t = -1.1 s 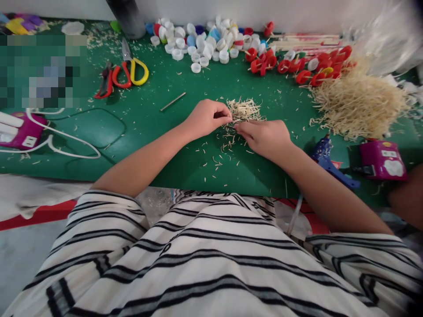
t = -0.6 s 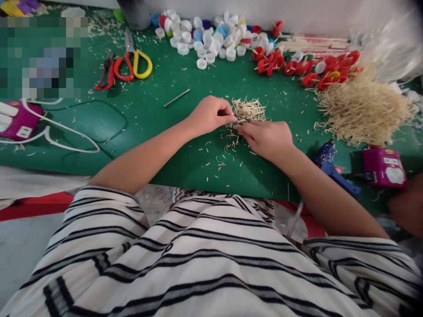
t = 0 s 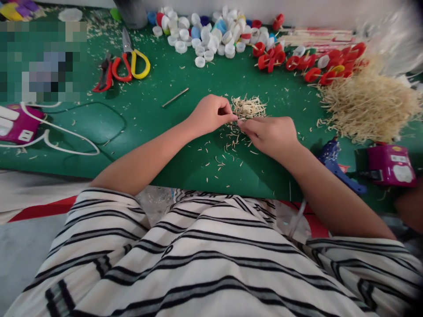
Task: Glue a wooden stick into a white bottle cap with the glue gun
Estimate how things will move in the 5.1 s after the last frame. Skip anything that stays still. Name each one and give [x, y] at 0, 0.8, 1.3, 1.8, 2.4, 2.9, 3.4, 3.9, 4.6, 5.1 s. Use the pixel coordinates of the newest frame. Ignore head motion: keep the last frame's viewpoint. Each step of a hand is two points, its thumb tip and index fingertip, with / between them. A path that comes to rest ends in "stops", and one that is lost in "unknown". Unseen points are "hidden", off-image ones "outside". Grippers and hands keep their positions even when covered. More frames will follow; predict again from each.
short pointed wooden stick: [238, 119] [240, 119] [240, 120] [240, 121] [238, 121] [229, 118] [228, 123] stops
dark utility knife blade: [241, 122] [241, 124] [243, 124] [243, 128] [241, 128] [247, 131] [243, 129] [240, 125] [241, 131] [239, 124]
left hand: [233, 118]/[227, 120] [235, 119]/[227, 120] [235, 119]/[226, 120] [234, 118]/[226, 120] [232, 119]/[228, 121] [230, 114]/[221, 116] [230, 118]/[228, 119] [232, 120]/[237, 122] [232, 120]/[233, 122] [233, 119]/[231, 122]
right hand: [247, 126]/[242, 129] [247, 129]/[242, 131] [249, 127]/[245, 130] [249, 130]/[246, 132] [248, 130]/[244, 132] [254, 132]/[250, 132] [251, 131]/[244, 129] [245, 128]/[241, 131] [249, 132]/[245, 134] [245, 129]/[239, 130]

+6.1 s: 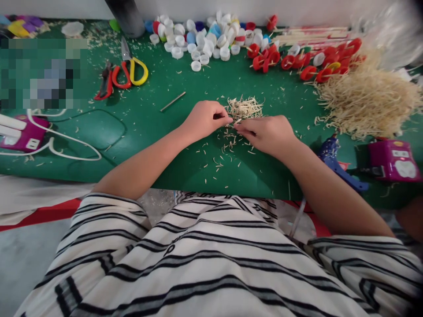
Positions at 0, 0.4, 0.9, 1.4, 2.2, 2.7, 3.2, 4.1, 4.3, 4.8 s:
dark utility knife blade: [237, 124] [236, 129] [237, 126] [237, 132] [239, 133] [237, 130] [243, 133] [239, 129] [238, 126] [242, 132]
right hand: [241, 129]/[236, 130] [242, 133]/[240, 134] [243, 130]/[238, 131] [244, 132]/[242, 134] [246, 132]/[242, 134] [243, 131]/[240, 134] [250, 135]/[244, 135] [246, 130]/[241, 132] [243, 130]/[240, 133] [249, 132]/[245, 133]

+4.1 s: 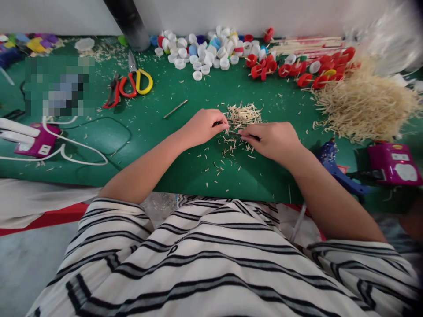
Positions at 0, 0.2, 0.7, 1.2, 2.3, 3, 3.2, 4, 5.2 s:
short pointed wooden stick: [227, 131] [226, 131] [227, 132] [227, 132] [228, 124] [222, 124] [217, 124] [201, 128] [199, 122]
dark utility knife blade: [239, 134] [238, 131] [241, 137] [238, 132] [258, 115] [270, 120] [270, 120] [291, 107] [245, 158]
left hand: [227, 126]/[226, 131] [227, 126]/[226, 131] [228, 127]/[225, 131] [227, 127]/[227, 130] [228, 123]/[227, 118] [221, 119]/[225, 121] [212, 125]/[214, 129] [201, 123]/[200, 127] [195, 116]/[198, 121]
right hand: [245, 135]/[241, 137] [243, 135]/[240, 138] [248, 137]/[244, 138] [243, 135]/[239, 136] [256, 120]/[255, 115] [271, 124]/[271, 120] [273, 126]/[271, 120] [294, 117]/[290, 108] [250, 160]/[243, 158]

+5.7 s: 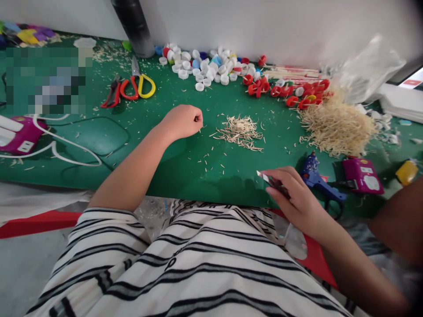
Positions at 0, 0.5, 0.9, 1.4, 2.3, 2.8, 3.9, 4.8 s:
short pointed wooden stick: [200, 130] [200, 130] [199, 128] [186, 114] [162, 133] [164, 132] [168, 132] [170, 134]
dark utility knife blade: [268, 180] [256, 188] [248, 144] [200, 156] [204, 123] [213, 149] [203, 127] [244, 119]
small pile of wood shavings: [239, 131] [239, 131] [239, 131] [239, 131] [239, 131] [239, 131] [245, 127] [253, 135]
left hand: [197, 124]/[199, 129] [197, 125]/[199, 130] [196, 122]/[199, 127] [184, 107]/[185, 112] [162, 129]/[163, 131] [161, 128]/[164, 130] [165, 128]/[170, 130] [167, 129]/[170, 132]
right hand: [270, 188]/[261, 176] [260, 187]/[258, 192] [250, 149]/[248, 153] [205, 160]/[204, 162] [207, 131]/[204, 130] [219, 154]/[218, 155] [208, 133]/[207, 132] [248, 126]/[245, 125]

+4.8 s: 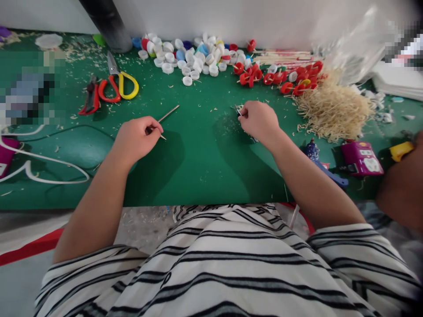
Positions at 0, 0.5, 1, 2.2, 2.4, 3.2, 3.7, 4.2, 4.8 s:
short pointed wooden stick: [161, 137] [162, 137] [163, 137] [163, 136] [163, 136] [162, 136] [164, 136] [193, 150] [194, 149]
dark utility knife blade: [239, 112] [257, 109] [289, 107] [294, 110] [292, 102] [339, 73] [339, 171] hidden hidden
small pile of wood shavings: [250, 129] [270, 123] [301, 122] [307, 114] hidden hidden hidden hidden hidden
blue hot glue gun: [316, 159] [316, 159] [316, 159] [316, 159] [316, 159] [316, 159] [328, 163] [421, 130] [380, 138]
left hand: [157, 132]/[161, 135] [158, 133]/[161, 135] [158, 133]/[162, 135] [159, 133]/[162, 134] [158, 133]/[161, 134] [156, 133]/[160, 133] [159, 133]/[162, 133] [190, 146]/[191, 147] [270, 141]/[265, 140]
right hand: [243, 119]/[239, 118] [260, 117]/[258, 115] [290, 116]/[288, 113] [296, 117]/[294, 114] [290, 109]/[291, 106] [337, 89]/[343, 82] [320, 177]/[326, 169] [339, 161]/[333, 162] [321, 171]/[309, 172]

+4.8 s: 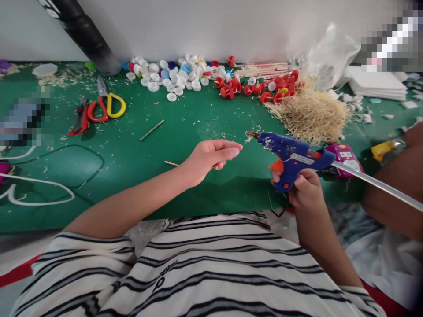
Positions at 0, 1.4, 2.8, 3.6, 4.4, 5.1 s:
dark utility knife blade: hidden hidden hidden hidden [284, 198] [311, 178]
blue hot glue gun: [293, 157] [287, 164] [264, 194] [263, 193] [260, 200] [275, 160]
left hand: [242, 151]/[241, 150] [248, 146]/[241, 149] [229, 175]/[226, 176] [231, 172]/[227, 171] [320, 99]/[297, 102] [231, 86]/[226, 98]
right hand: [293, 178]/[287, 178] [286, 183]/[274, 173] [293, 202]/[267, 197] [285, 198]/[267, 196] [281, 216]/[269, 204] [283, 181]/[284, 173]

